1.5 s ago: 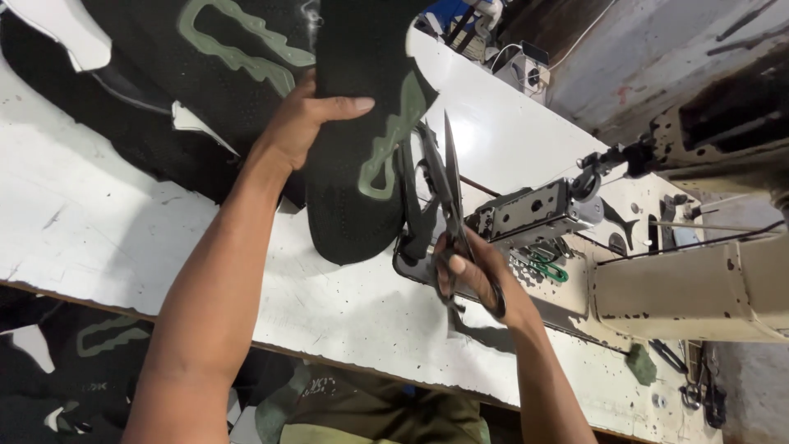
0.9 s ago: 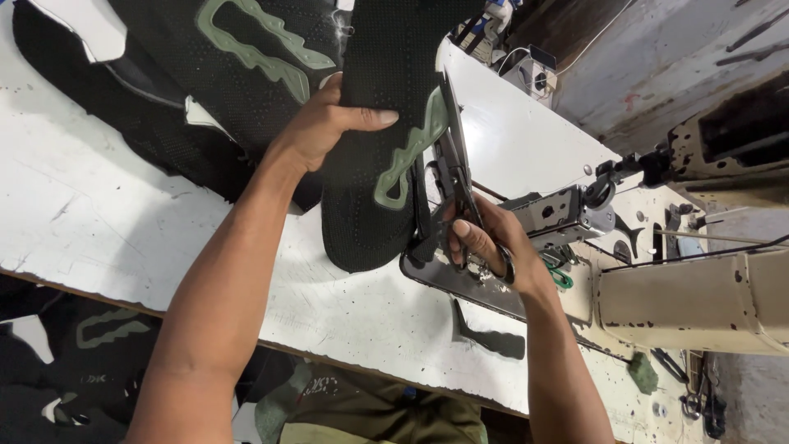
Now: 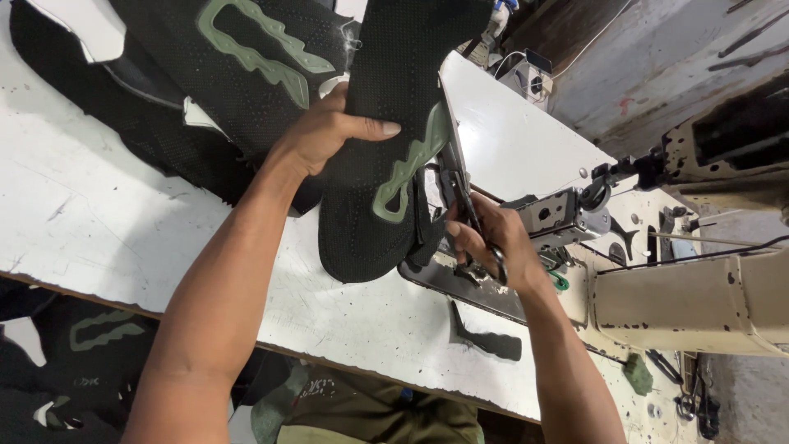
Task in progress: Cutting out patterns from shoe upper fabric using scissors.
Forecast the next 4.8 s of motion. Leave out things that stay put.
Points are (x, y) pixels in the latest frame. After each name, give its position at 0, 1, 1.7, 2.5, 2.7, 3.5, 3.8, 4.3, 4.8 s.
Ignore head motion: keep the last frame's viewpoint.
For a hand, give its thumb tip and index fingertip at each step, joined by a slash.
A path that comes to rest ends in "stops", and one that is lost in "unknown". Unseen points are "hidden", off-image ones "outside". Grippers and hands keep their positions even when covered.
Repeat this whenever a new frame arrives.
large black-handled scissors: (461, 187) (456, 240) (460, 248) (457, 243) (452, 243) (475, 254) (454, 254) (447, 253) (444, 269)
black shoe upper with green trim: (382, 148) (441, 84) hidden hidden hidden hidden hidden hidden hidden
black shoe upper with green trim: (237, 59) (237, 59) (232, 65) (390, 113) (405, 151) (376, 81) (372, 80) (383, 88) (388, 98)
left hand: (392, 136)/(396, 105) (444, 65)/(395, 11) (253, 121)/(118, 64) (390, 140)/(371, 84) (396, 174)/(398, 147) (381, 137)/(382, 113) (377, 137)/(381, 106) (389, 147)/(387, 117) (392, 152)/(395, 132)
right hand: (448, 223)/(449, 221) (443, 266)/(427, 264) (443, 269)/(427, 275) (440, 265)/(427, 268) (434, 266)/(423, 267) (474, 302)/(451, 286) (447, 296)/(432, 282) (432, 263)/(420, 256) (414, 239)/(402, 246)

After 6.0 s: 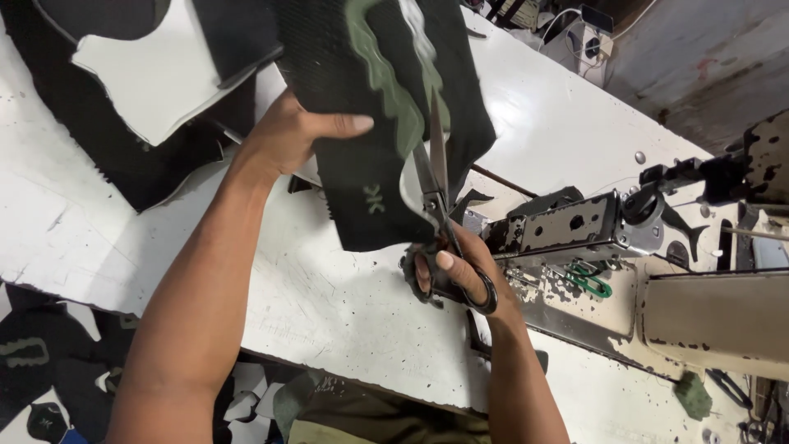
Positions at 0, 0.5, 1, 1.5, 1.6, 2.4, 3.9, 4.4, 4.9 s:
large black-handled scissors: (438, 207) (441, 206) (440, 206) (425, 206) (421, 205) (417, 217) (413, 210) (429, 209) (430, 208)
black shoe upper with green trim: (385, 86) (403, 112) (404, 115) (398, 120) (395, 119) (399, 130) (398, 138) (409, 134) (408, 138)
left hand: (362, 126)/(368, 90) (381, 146)/(391, 118) (379, 142)/(389, 101) (370, 127)/(379, 100) (365, 126)/(374, 95) (359, 153)/(379, 111) (376, 143)/(380, 122) (390, 143)/(392, 128) (392, 143)/(397, 125)
right hand: (439, 256)/(422, 248) (449, 263)/(419, 230) (445, 266)/(419, 230) (407, 251)/(410, 250) (403, 250)/(409, 252) (402, 258)/(404, 258) (390, 241)/(387, 231) (402, 243)/(400, 237) (400, 240)/(399, 235)

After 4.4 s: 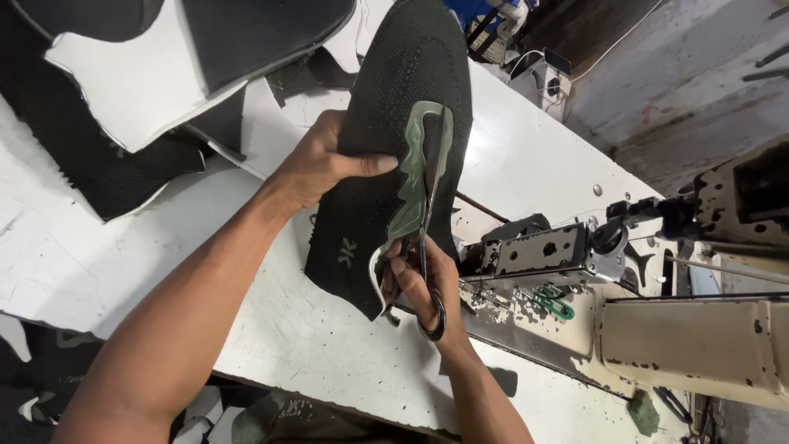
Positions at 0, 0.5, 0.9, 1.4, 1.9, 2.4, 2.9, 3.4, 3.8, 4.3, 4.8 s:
large black-handled scissors: (424, 232) (425, 231) (426, 239) (419, 240) (421, 240) (420, 234) (423, 214) (407, 201) (415, 188) (423, 200) (417, 207)
black shoe upper with green trim: (409, 160) (409, 164) (409, 167) (412, 169) (410, 163) (421, 166) (413, 155) (398, 147) (402, 142) (409, 162) (409, 167)
left hand: (392, 168)/(392, 154) (395, 168)/(399, 151) (393, 169)/(396, 153) (386, 170)/(390, 140) (393, 170)/(392, 152) (388, 173)/(381, 113) (389, 167)/(396, 141) (370, 144)/(371, 119) (376, 140)/(375, 107) (393, 158)/(393, 129) (388, 161)/(390, 136)
right hand: (398, 264)/(393, 257) (397, 261)/(393, 255) (408, 273)/(393, 260) (403, 287)/(393, 265) (399, 269)/(388, 261) (402, 277)/(396, 262) (399, 257)/(393, 242) (375, 254)/(372, 217) (384, 240)/(392, 216) (391, 254)/(396, 196) (390, 261)/(388, 228)

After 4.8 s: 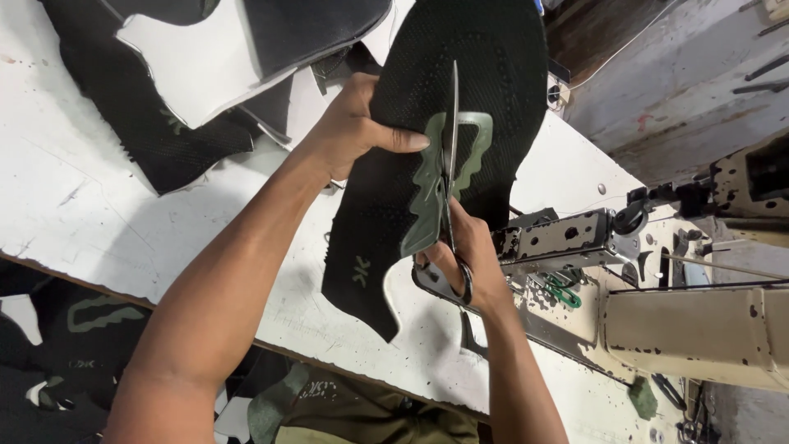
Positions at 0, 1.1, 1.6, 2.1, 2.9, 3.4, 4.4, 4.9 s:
large black-handled scissors: (448, 191) (449, 127) (443, 123) (470, 125) (442, 236) (428, 251) (429, 139) (434, 136)
black shoe upper with green trim: (441, 154) (429, 140) (435, 135) (458, 149) (456, 153) (428, 176) (436, 160) (438, 149)
left hand: (422, 148)/(425, 125) (419, 130)/(423, 81) (408, 121)/(409, 77) (431, 138)/(425, 94) (401, 138)/(410, 86) (374, 150)/(374, 83) (415, 148)/(418, 117) (427, 138)/(426, 113)
right hand: (423, 238)/(417, 211) (409, 200)/(410, 198) (411, 204)/(406, 201) (420, 207)/(408, 204) (416, 221)/(407, 229) (404, 244)/(397, 244) (390, 231)/(388, 228) (398, 239)/(403, 237)

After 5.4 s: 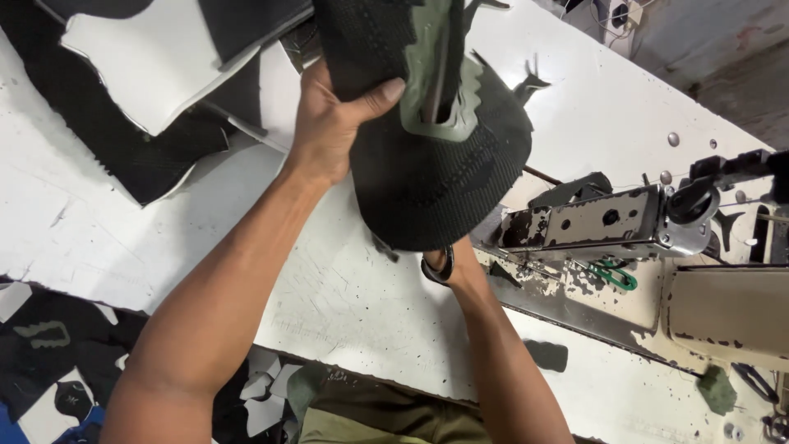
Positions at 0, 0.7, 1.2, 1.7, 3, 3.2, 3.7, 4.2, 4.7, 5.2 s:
large black-handled scissors: (434, 105) (431, 101) (446, 104) (440, 109) (454, 129) (450, 127) (458, 127) (443, 242) (496, 242) (477, 254)
black shoe upper with green trim: (425, 123) (424, 119) (433, 128) (427, 127) (438, 134) (436, 131) (444, 140) (377, 92) (357, 82) (375, 141)
left hand: (401, 89)/(394, 65) (390, 86)/(387, 64) (404, 94)/(397, 73) (393, 90)/(387, 56) (404, 91)/(397, 62) (399, 90)/(398, 60) (414, 97)/(411, 58) (328, 40)/(321, 3) (313, 21)/outside (372, 94)/(371, 20)
right hand: (420, 221)/(424, 232) (441, 227)/(436, 232) (433, 219)/(436, 205) (434, 220)/(438, 205) (471, 251)/(475, 232) (473, 253)/(478, 233) (442, 227)/(450, 202) (439, 208)/(429, 203) (497, 272)/(476, 279) (472, 307)/(454, 282)

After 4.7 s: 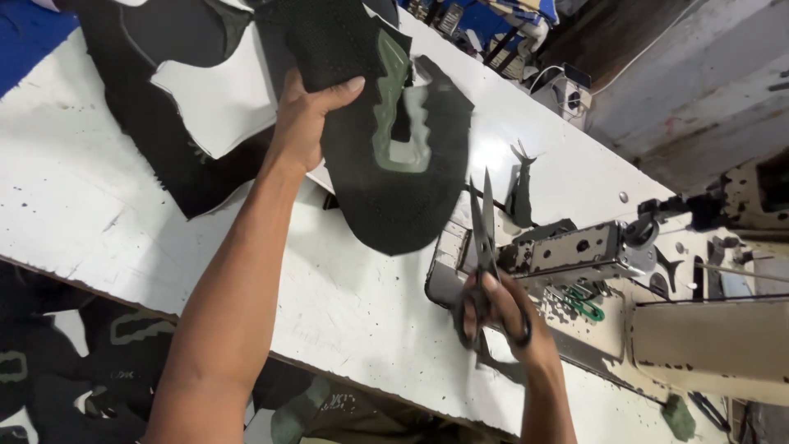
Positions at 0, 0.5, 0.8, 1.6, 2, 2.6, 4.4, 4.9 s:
large black-handled scissors: (486, 257) (474, 263) (477, 238) (465, 229) (464, 226) (450, 225) (469, 234) (468, 230)
black shoe upper with green trim: (382, 130) (393, 174) (400, 190) (402, 198) (401, 199) (395, 198) hidden hidden
left hand: (358, 85)/(355, 61) (398, 137)/(393, 87) (405, 159)/(412, 134) (409, 170)/(418, 147) (409, 172)/(419, 148) (406, 168)/(414, 149) (314, 125)/(293, 66) unknown
right hand: (489, 278)/(469, 292) (474, 301)/(453, 290) (476, 279)/(460, 270) (464, 264)/(448, 258) (454, 258)/(447, 261) (437, 257)/(432, 267) (450, 260)/(437, 266) (451, 254)/(437, 259)

